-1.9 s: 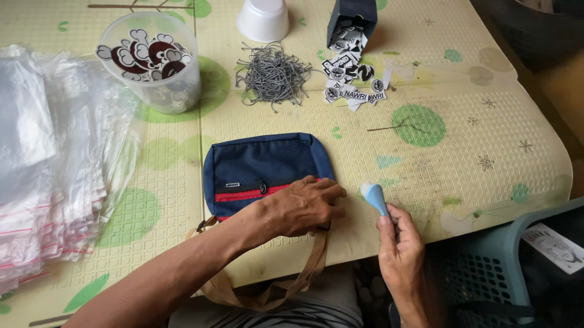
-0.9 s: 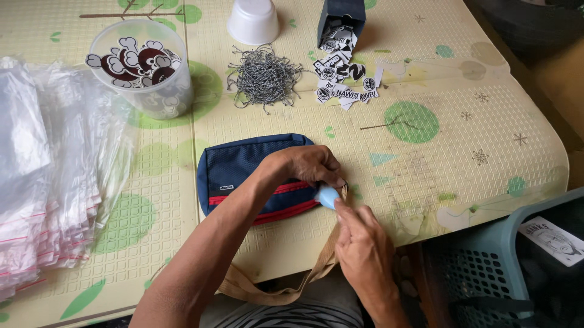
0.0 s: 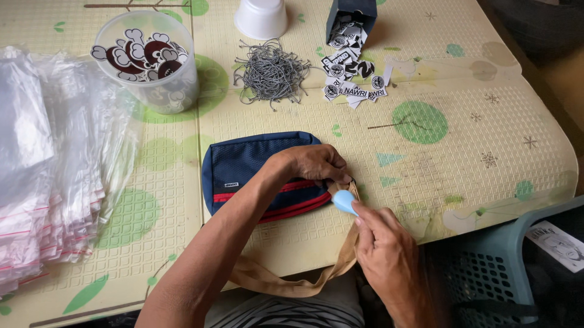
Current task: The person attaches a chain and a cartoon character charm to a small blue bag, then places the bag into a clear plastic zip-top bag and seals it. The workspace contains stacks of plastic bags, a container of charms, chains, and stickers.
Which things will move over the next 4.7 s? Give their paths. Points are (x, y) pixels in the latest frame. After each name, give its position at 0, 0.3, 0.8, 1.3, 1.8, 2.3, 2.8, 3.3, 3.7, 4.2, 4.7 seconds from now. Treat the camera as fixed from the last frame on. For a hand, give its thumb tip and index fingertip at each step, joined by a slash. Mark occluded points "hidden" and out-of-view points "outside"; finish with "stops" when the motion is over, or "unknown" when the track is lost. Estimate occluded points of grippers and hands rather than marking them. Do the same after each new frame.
small light blue brush: (355, 210) (315, 237) (356, 222) (386, 160) stops
left hand: (350, 182)/(333, 181) (348, 180)/(338, 186) (353, 192)/(339, 193) (277, 225)/(276, 194) (256, 213)/(227, 180) (201, 196)/(198, 221) (211, 209)/(216, 194) (213, 208)/(216, 197) (212, 208)/(216, 197) (204, 208)/(213, 196) (214, 232)/(213, 218)
right hand: (362, 222)/(353, 202) (321, 246)/(309, 231) (366, 238)/(354, 218) (382, 172)/(387, 160) (328, 179)/(331, 167) (226, 228)/(230, 229) (223, 222)/(230, 229) (203, 225)/(222, 228) (232, 224)/(239, 228) (248, 232)/(260, 225) (208, 269)/(222, 233)

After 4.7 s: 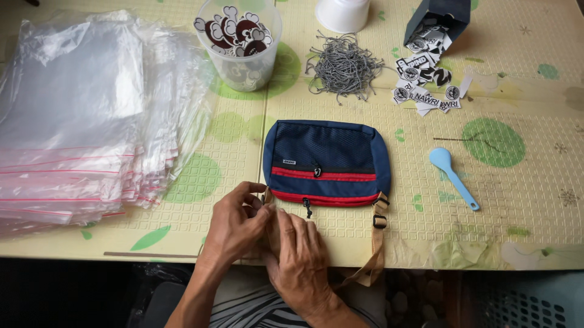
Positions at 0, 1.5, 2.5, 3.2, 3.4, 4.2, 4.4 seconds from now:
navy blue bag with red zippers and tan strap: (326, 163) (325, 161) (324, 145) stops
left hand: (269, 206)/(269, 193) (338, 192)/(333, 182) (345, 182)/(346, 160) (343, 175)/(341, 161) (344, 175)/(340, 164) (347, 174)/(343, 173) (343, 180)/(341, 171)
right hand: (260, 239)/(280, 208) (350, 199)/(360, 192) (374, 163)/(379, 141) (321, 189)/(337, 185) (325, 194)/(335, 188) (378, 163)/(382, 139) (387, 156)/(387, 137)

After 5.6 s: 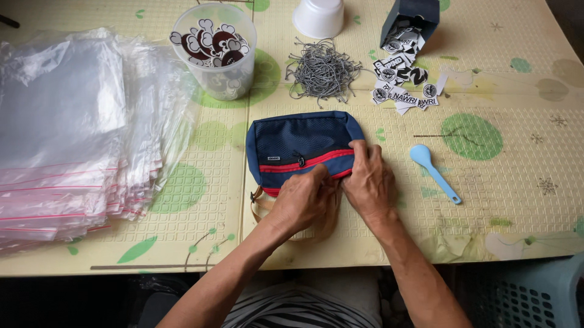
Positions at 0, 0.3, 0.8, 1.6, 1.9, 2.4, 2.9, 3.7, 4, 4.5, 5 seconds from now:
left hand: (328, 189)/(326, 185) (326, 190)/(328, 187) (334, 202)/(333, 188) (331, 198)/(330, 187) (331, 195)/(327, 183) (328, 187)/(325, 182) (300, 188)/(308, 178) (333, 173)/(329, 173) (329, 174)/(326, 169) (327, 170)/(328, 162) (331, 175)/(330, 163)
right hand: (355, 169)/(350, 145) (362, 159)/(356, 143) (356, 168)/(351, 146) (351, 173)/(356, 148) (350, 185)/(351, 150) (358, 170)/(354, 145) (357, 178)/(357, 145) (358, 141)/(358, 142) (353, 152)/(360, 145) (341, 177)/(357, 150) (356, 167)/(358, 150)

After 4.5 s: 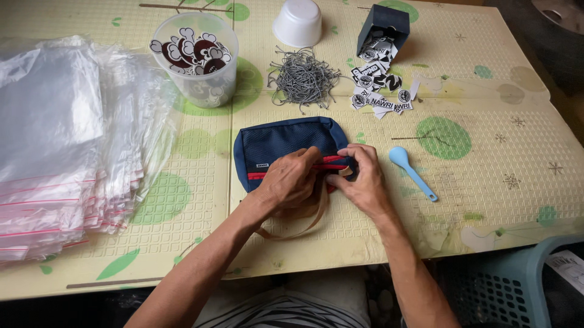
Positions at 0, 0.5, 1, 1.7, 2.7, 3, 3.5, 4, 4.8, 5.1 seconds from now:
left hand: (312, 173)/(313, 165) (316, 178)/(314, 166) (326, 177)/(317, 167) (318, 173)/(314, 165) (322, 172)/(313, 159) (325, 173)/(312, 161) (281, 198)/(279, 186) (272, 208)/(266, 198) (307, 194)/(308, 187) (304, 191)/(307, 184)
right hand: (326, 180)/(340, 153) (340, 169)/(341, 153) (339, 172)/(342, 153) (330, 187)/(347, 171) (341, 170)/(356, 159) (340, 172)/(354, 162) (287, 198)/(292, 192) (311, 186)/(317, 185) (333, 178)/(338, 180) (339, 175)/(345, 150)

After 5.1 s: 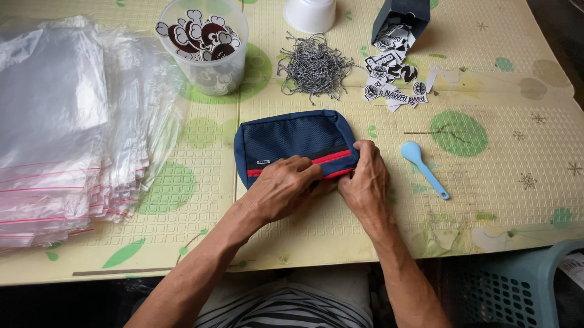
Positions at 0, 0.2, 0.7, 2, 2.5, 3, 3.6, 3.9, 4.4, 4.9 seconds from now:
left hand: (312, 186)/(316, 179) (310, 187)/(310, 176) (304, 188)/(305, 177) (297, 187)/(297, 171) (296, 187)/(294, 174) (298, 189)/(295, 175) (297, 190)/(298, 181) (294, 189)/(294, 180) (310, 186)/(308, 182) (311, 175)/(308, 169)
right hand: (349, 171)/(356, 145) (346, 171)/(354, 145) (329, 192)/(330, 169) (333, 185)/(334, 183) (332, 179)/(341, 180) (307, 180)/(317, 181) (328, 174)/(335, 182) (318, 188)/(337, 198) (324, 187)/(334, 191) (325, 187)/(327, 186)

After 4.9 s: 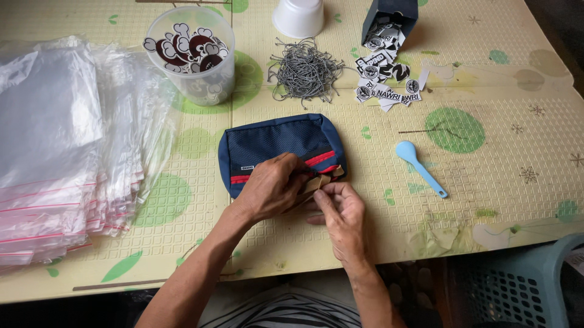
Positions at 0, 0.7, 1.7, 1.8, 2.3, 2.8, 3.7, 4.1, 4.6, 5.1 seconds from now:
left hand: (304, 179)/(302, 173) (300, 189)/(301, 185) (304, 190)/(303, 186) (303, 189)/(302, 186) (301, 193)/(296, 189) (309, 195)/(302, 188) (305, 185)/(301, 184) (303, 190)/(301, 186) (307, 192)/(309, 192) (310, 193)/(308, 195)
right hand: (318, 190)/(322, 189) (322, 178)/(323, 181) (339, 180)/(336, 173) (323, 187)/(326, 178) (338, 182)/(337, 179) (319, 191)/(324, 181) (317, 199)/(331, 177) (325, 192)/(328, 192) (332, 182)/(331, 185) (328, 177)/(342, 170)

